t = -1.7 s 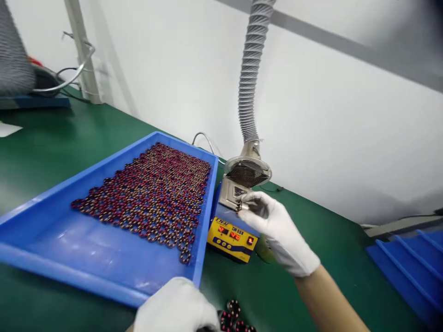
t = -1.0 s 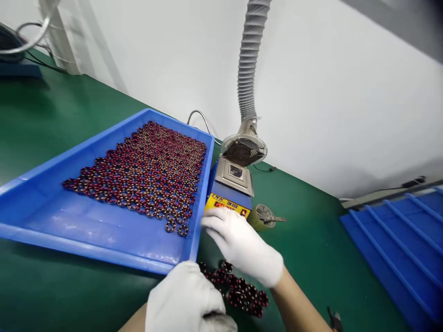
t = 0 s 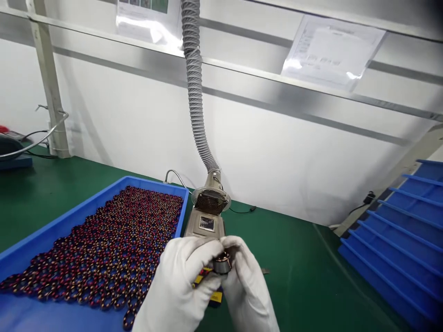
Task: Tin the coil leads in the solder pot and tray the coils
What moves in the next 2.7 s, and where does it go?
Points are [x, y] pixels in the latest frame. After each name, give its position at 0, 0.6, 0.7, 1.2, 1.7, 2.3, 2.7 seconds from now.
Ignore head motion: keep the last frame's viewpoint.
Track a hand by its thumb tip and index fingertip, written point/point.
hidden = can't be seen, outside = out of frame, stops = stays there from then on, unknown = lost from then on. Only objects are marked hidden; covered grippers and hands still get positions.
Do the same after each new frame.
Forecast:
copper-wound ring coil: [221, 263] [214, 268] [217, 266] [207, 268] [204, 268] [206, 268] [206, 259]
left hand: [220, 272]/[223, 246] [207, 268]/[216, 257] [204, 266]/[214, 255] [191, 248]/[198, 254] [204, 262]/[207, 264] [192, 254]/[190, 241] [187, 258]/[189, 259]
right hand: [235, 258]/[225, 245] [237, 257]/[233, 256] [223, 266]/[218, 250] [213, 268]/[208, 255] [211, 266]/[208, 256] [214, 267]/[209, 257] [208, 265]/[215, 255]

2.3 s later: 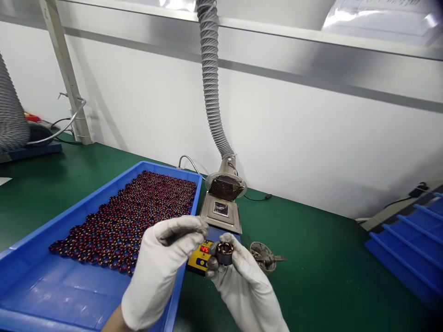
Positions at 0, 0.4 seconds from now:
copper-wound ring coil: [224, 253] [224, 244]
left hand: [209, 238]/[207, 225] [205, 242]/[208, 243]

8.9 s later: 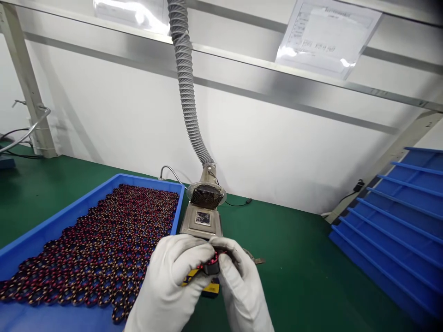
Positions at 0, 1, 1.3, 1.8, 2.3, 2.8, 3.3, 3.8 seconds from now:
copper-wound ring coil: [211, 264] [211, 259] [210, 257] [207, 268] [205, 267] [208, 258] [205, 268] [198, 273]
left hand: [205, 265]/[210, 255] [206, 259]/[209, 259] [197, 265]/[202, 238] [185, 248]/[186, 245] [180, 255]/[182, 246] [185, 251]/[186, 238] [200, 251]/[197, 237] [196, 249]/[194, 242]
right hand: [218, 255]/[212, 245] [207, 259]/[204, 248] [220, 253]/[210, 244] [214, 262]/[204, 253] [213, 266]/[206, 255] [200, 267]/[214, 262] [203, 274]/[210, 275] [197, 278]/[202, 281]

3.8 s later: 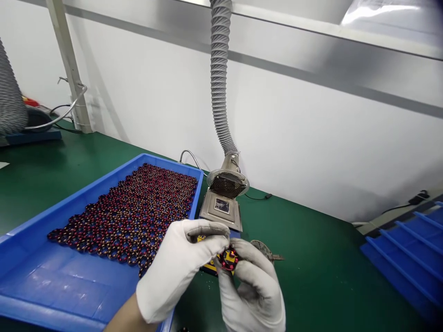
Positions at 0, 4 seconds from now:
copper-wound ring coil: [229, 258] [227, 200]
right hand: [224, 263]/[235, 268] [226, 198]/[226, 198]

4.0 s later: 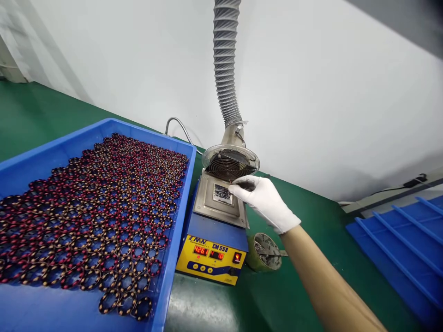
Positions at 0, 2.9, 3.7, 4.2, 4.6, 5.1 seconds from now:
copper-wound ring coil: [232, 188] [251, 285] outside [66, 316] [80, 321] [80, 321]
right hand: [230, 187]/[229, 186] [239, 311]/[243, 294] unknown

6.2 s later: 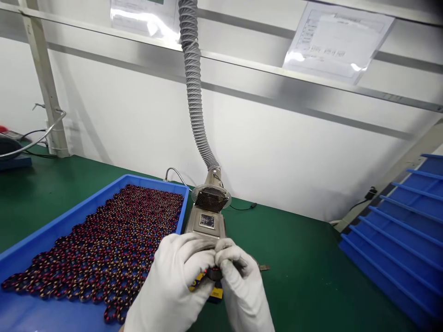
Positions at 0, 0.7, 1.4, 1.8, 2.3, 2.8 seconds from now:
copper-wound ring coil: [215, 271] [210, 258] [216, 260] [206, 274] [208, 267] [209, 262]
left hand: [203, 266]/[217, 261] [200, 257]/[210, 254] [202, 272]/[217, 243] [186, 245]/[189, 254] [189, 258]/[192, 247] [179, 249]/[180, 237]
right hand: [225, 257]/[222, 266] [209, 263]/[210, 245] [226, 253]/[217, 246] [215, 266]/[205, 253] [218, 262]/[207, 254] [201, 270]/[217, 261]

